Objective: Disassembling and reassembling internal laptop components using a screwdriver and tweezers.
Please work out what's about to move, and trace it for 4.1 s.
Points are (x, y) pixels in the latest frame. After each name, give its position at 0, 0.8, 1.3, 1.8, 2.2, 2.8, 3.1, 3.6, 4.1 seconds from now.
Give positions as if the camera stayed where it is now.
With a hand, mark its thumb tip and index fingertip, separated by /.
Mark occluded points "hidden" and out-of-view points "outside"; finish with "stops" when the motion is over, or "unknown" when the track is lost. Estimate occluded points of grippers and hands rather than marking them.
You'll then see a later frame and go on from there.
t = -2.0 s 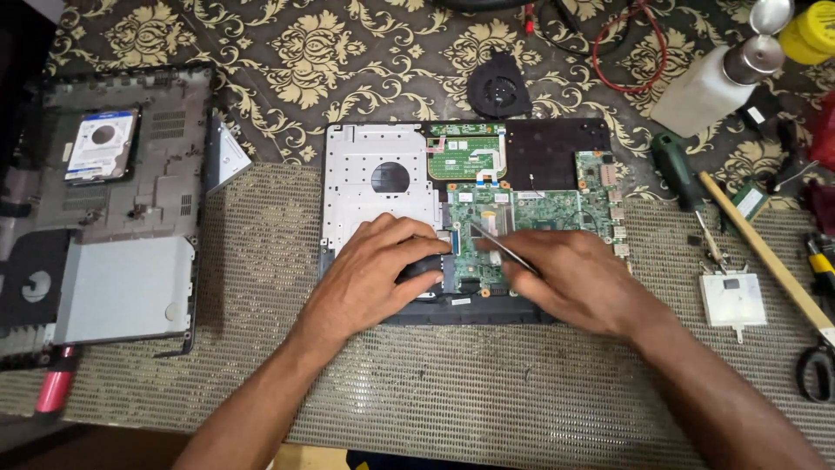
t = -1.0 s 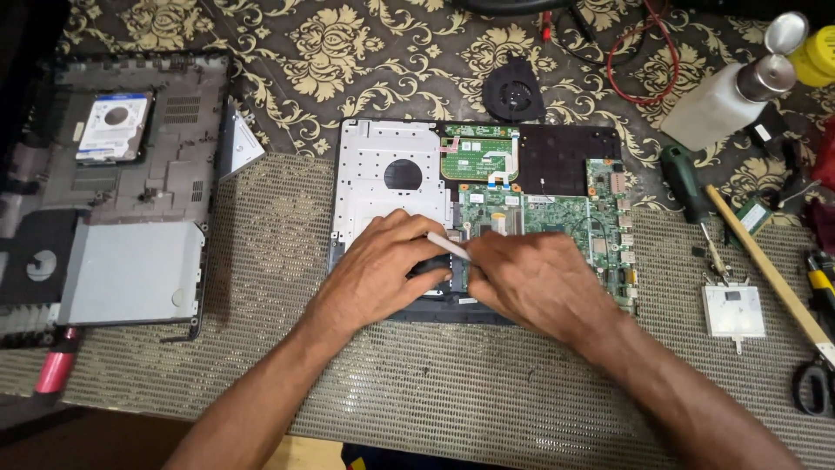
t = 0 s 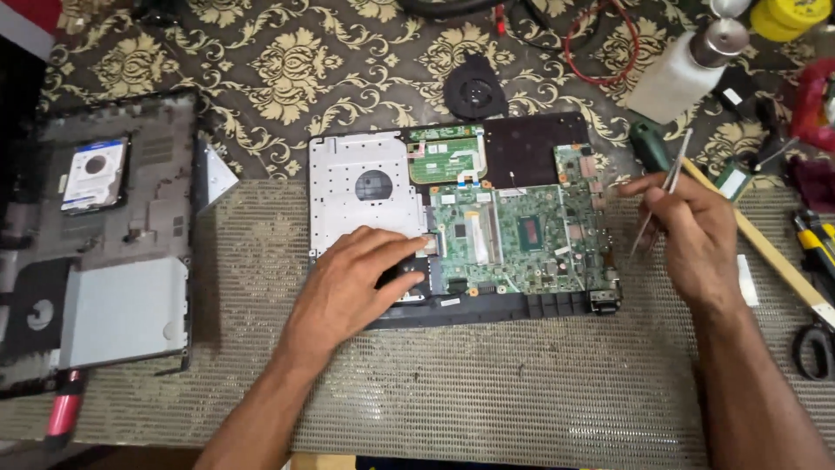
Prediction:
metal tweezers: (663, 193) (656, 191) (686, 179) (609, 215) (574, 212) (627, 180) (644, 169) (661, 174) (657, 161)
left hand: (421, 283)/(427, 245) (425, 285)/(437, 248) (315, 219)/(299, 184) (317, 223)/(299, 183) (318, 223)/(302, 188) (318, 222)/(300, 187) (316, 217)/(303, 181) (334, 288)/(331, 276) (294, 230)/(295, 215)
right hand: (652, 188)/(625, 196) (650, 191)/(623, 205) (679, 179)/(649, 181) (590, 225)/(589, 213) (539, 225)/(559, 217) (575, 191)/(583, 172) (602, 160)/(613, 159) (626, 168)/(618, 156) (653, 169)/(659, 149)

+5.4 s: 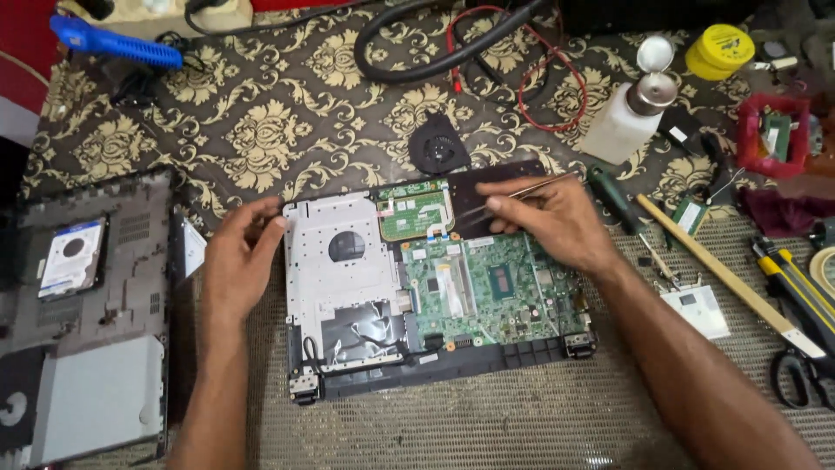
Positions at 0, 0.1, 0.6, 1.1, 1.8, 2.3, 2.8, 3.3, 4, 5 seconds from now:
metal tweezers: (517, 195) (513, 194) (491, 199) (495, 195) (491, 195) (492, 195) (492, 194) (489, 196) (489, 194) (512, 186)
right hand: (494, 210)/(485, 190) (490, 206)/(484, 185) (466, 212)/(465, 199) (479, 213)/(484, 188) (471, 216)/(471, 200) (473, 214)/(472, 202) (469, 218)/(470, 202) (459, 223)/(461, 206) (464, 214)/(465, 201) (493, 198)/(492, 192)

